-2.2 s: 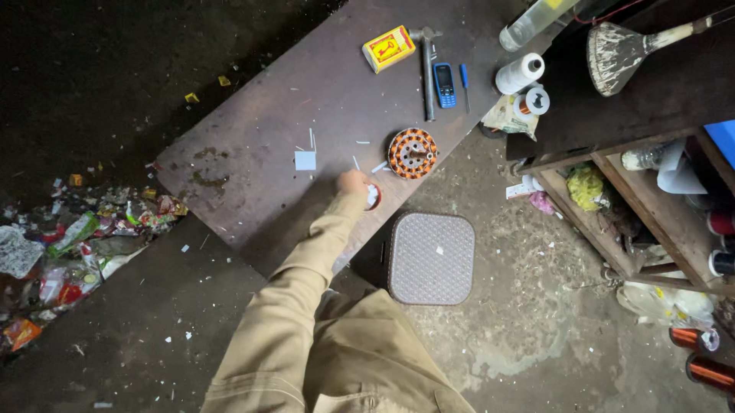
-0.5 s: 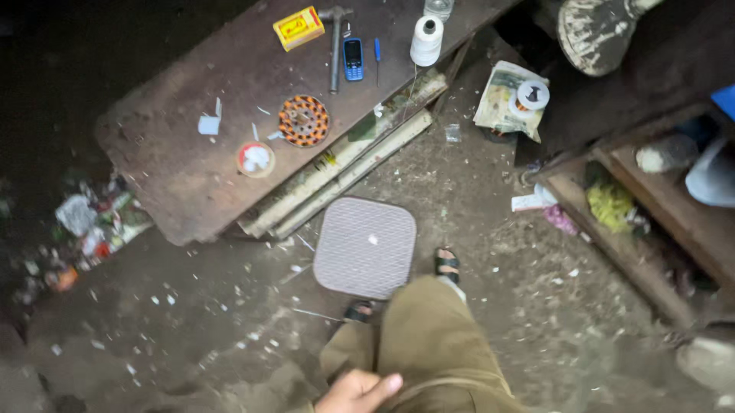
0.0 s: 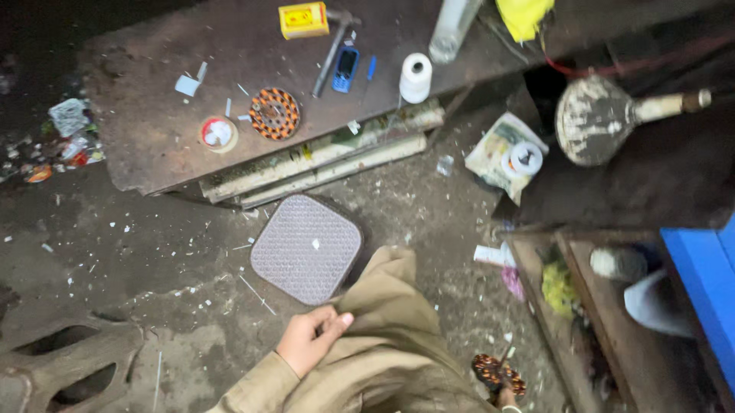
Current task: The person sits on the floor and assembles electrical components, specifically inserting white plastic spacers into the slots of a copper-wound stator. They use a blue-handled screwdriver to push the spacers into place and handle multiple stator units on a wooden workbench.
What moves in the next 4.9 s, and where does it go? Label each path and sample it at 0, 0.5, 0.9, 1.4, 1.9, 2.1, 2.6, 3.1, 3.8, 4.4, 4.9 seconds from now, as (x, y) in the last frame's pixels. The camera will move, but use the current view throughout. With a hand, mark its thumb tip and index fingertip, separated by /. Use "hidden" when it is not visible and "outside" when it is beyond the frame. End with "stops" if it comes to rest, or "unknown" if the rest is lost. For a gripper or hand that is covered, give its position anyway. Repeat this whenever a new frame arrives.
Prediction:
copper-wound stator with shaft: (274, 114) (274, 114) (274, 114) (274, 114) (274, 114) (274, 114) (274, 114) (274, 114) (265, 99) (274, 78) (235, 95)
copper-wound stator with dark grey core: hidden (490, 331) (418, 283) (398, 261) (360, 205) (320, 163) (242, 87) (250, 85) (241, 80) stops
copper-wound stator with brass-coloured core: hidden (481, 376) (419, 322) (426, 293) (433, 265) (444, 261) (438, 244) (423, 230) (406, 213) (360, 177) (343, 133)
left hand: (347, 317)/(333, 331) (414, 296)/(401, 284) (418, 275)/(422, 262) (406, 246)/(400, 264) (365, 208)/(363, 220) (308, 172)/(324, 171) (243, 68)/(241, 85) (254, 65)/(254, 82) (302, 124)/(302, 121) (314, 69)/(313, 70) (275, 123)/(275, 125)

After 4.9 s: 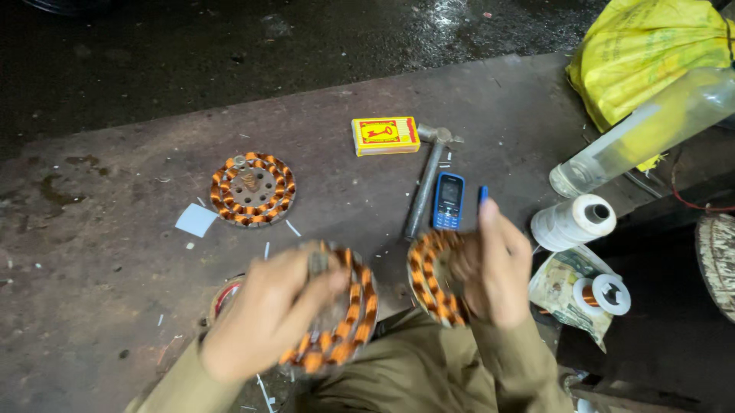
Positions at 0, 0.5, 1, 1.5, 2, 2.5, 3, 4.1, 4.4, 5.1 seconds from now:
copper-wound stator with shaft: (327, 307) (314, 307) (334, 311) (358, 338) (385, 305) (364, 301) (350, 289) (334, 300) (337, 301) (332, 287)
copper-wound stator with brass-coloured core: (446, 278) (339, 188) stops
left hand: (330, 283)/(326, 284) (318, 318)/(310, 320) (295, 278)/(305, 295) (325, 265)/(344, 266) (379, 326)/(363, 307) (367, 310)/(352, 287) (356, 289)/(336, 264) (328, 291)/(313, 276) (321, 290)/(306, 276) (323, 267)/(315, 260)
right hand: (490, 213)/(476, 246) (328, 133)/(330, 159) (353, 219)/(360, 185) (434, 291)/(392, 298) (454, 266)/(426, 273) (423, 288)/(411, 276) (386, 282)/(387, 264) (345, 288)/(341, 271) (349, 287)/(345, 270) (349, 280)/(347, 259)

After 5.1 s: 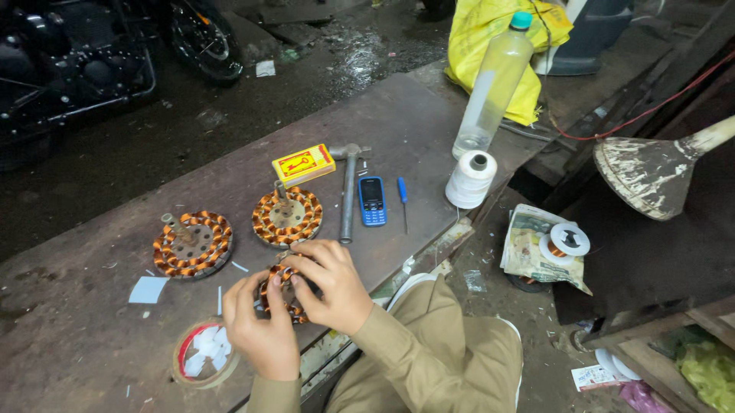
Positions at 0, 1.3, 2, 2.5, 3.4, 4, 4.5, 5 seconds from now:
copper-wound stator with shaft: (287, 294) (289, 289) (299, 284) (303, 282) (311, 282) (313, 281) (316, 280) (309, 282)
left hand: (274, 279)/(265, 275) (274, 280)/(269, 270) (286, 292)/(276, 286) (302, 295)/(287, 286) (303, 299)/(295, 289) (305, 299)/(303, 286) (300, 308)/(306, 277) (304, 288)/(297, 263)
right hand: (298, 280)/(288, 261) (296, 281)/(285, 260) (310, 288)/(297, 270) (318, 303)/(308, 277) (338, 307)/(326, 284) (339, 305)/(327, 281) stops

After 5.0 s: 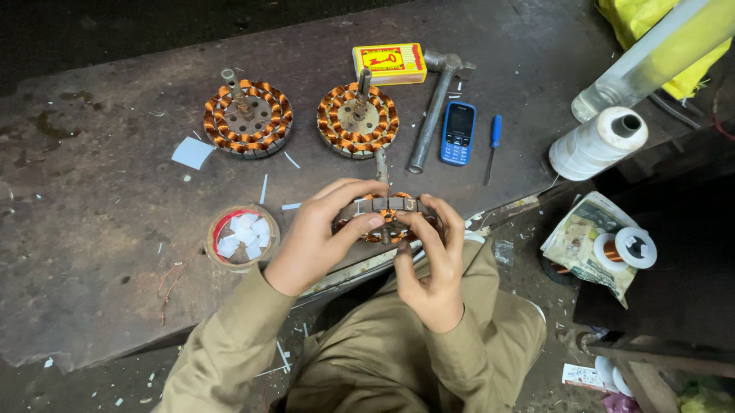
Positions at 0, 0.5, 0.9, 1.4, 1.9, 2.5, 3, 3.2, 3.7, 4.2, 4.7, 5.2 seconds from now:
copper-wound stator with shaft: (386, 216) (386, 219) (394, 221) (398, 222) (402, 227) (385, 226) (384, 218) (382, 214) (383, 209) (385, 211) (375, 213) (369, 208)
blue-handled screwdriver: (494, 147) (494, 147) (494, 147) (494, 147) (494, 147) (501, 153) (499, 142) (505, 132) (526, 136) (590, 155) (497, 177) (493, 212)
left hand: (380, 222)/(381, 189) (388, 226)/(379, 197) (376, 221)/(375, 210) (383, 219)/(379, 210) (391, 221)/(388, 194) (378, 225)/(371, 188) (377, 221)/(374, 186) (374, 219)/(370, 185) (387, 217)/(383, 181) (391, 211)/(385, 179) (384, 212)/(374, 183) (383, 213)/(371, 184)
right hand: (407, 250)/(404, 217) (406, 252)/(407, 217) (404, 264)/(400, 223) (405, 264)/(401, 224) (458, 238)/(480, 244) (501, 153)/(521, 167) (494, 123)/(513, 131) (506, 115)/(526, 111) (515, 123)/(528, 132) (561, 152)/(566, 140) (427, 179)/(454, 170) (420, 203)/(454, 197)

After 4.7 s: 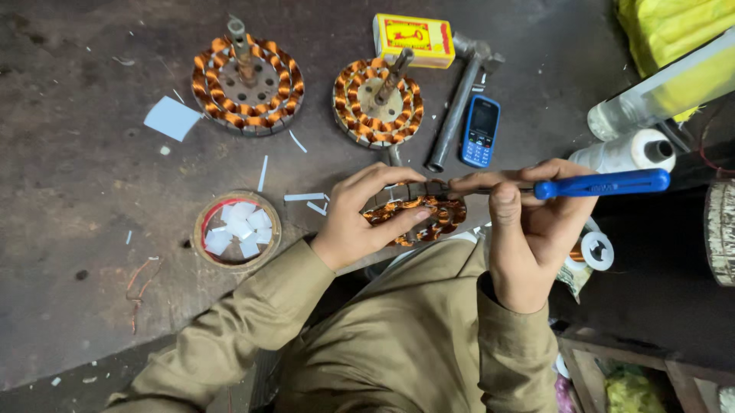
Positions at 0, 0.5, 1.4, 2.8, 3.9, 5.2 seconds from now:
blue-handled screwdriver: (546, 189) (517, 221) (464, 281) (532, 196) (511, 277) (551, 292)
left hand: (424, 214)/(419, 180) (422, 214)/(416, 180) (417, 221)/(418, 185) (423, 235)/(423, 199) (422, 234)/(426, 199) (432, 233)/(431, 197)
right hand: (499, 188)/(531, 181) (479, 213)/(521, 212) (440, 235)/(461, 255) (492, 197)/(510, 194) (482, 258)/(512, 261) (522, 266)/(545, 274)

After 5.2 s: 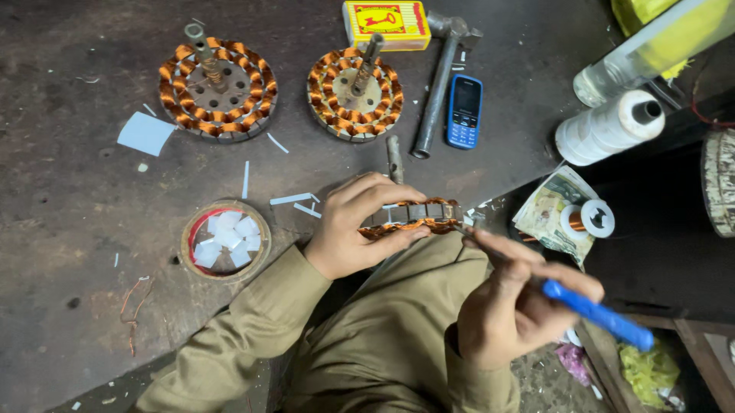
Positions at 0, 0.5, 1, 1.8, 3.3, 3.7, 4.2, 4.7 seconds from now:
copper-wound stator with shaft: (409, 217) (415, 215) (413, 217) (413, 219) (401, 223) (402, 226) (397, 230) (391, 217)
blue-handled screwdriver: (549, 288) (527, 260) (556, 278) (499, 283) (504, 147) stops
left hand: (419, 234)/(415, 198) (424, 229)/(420, 193) (421, 233)/(418, 196) (421, 235)/(419, 198) (408, 244)/(386, 216) (391, 238)/(378, 211) (242, 239)/(248, 218) (255, 232)/(233, 223)
right hand: (517, 262)/(540, 267) (505, 237)/(505, 242) (515, 246)/(547, 250) (470, 250)/(510, 250) (437, 189)/(418, 179) (432, 187)/(415, 176) (410, 185)/(404, 170) (376, 157)/(373, 151)

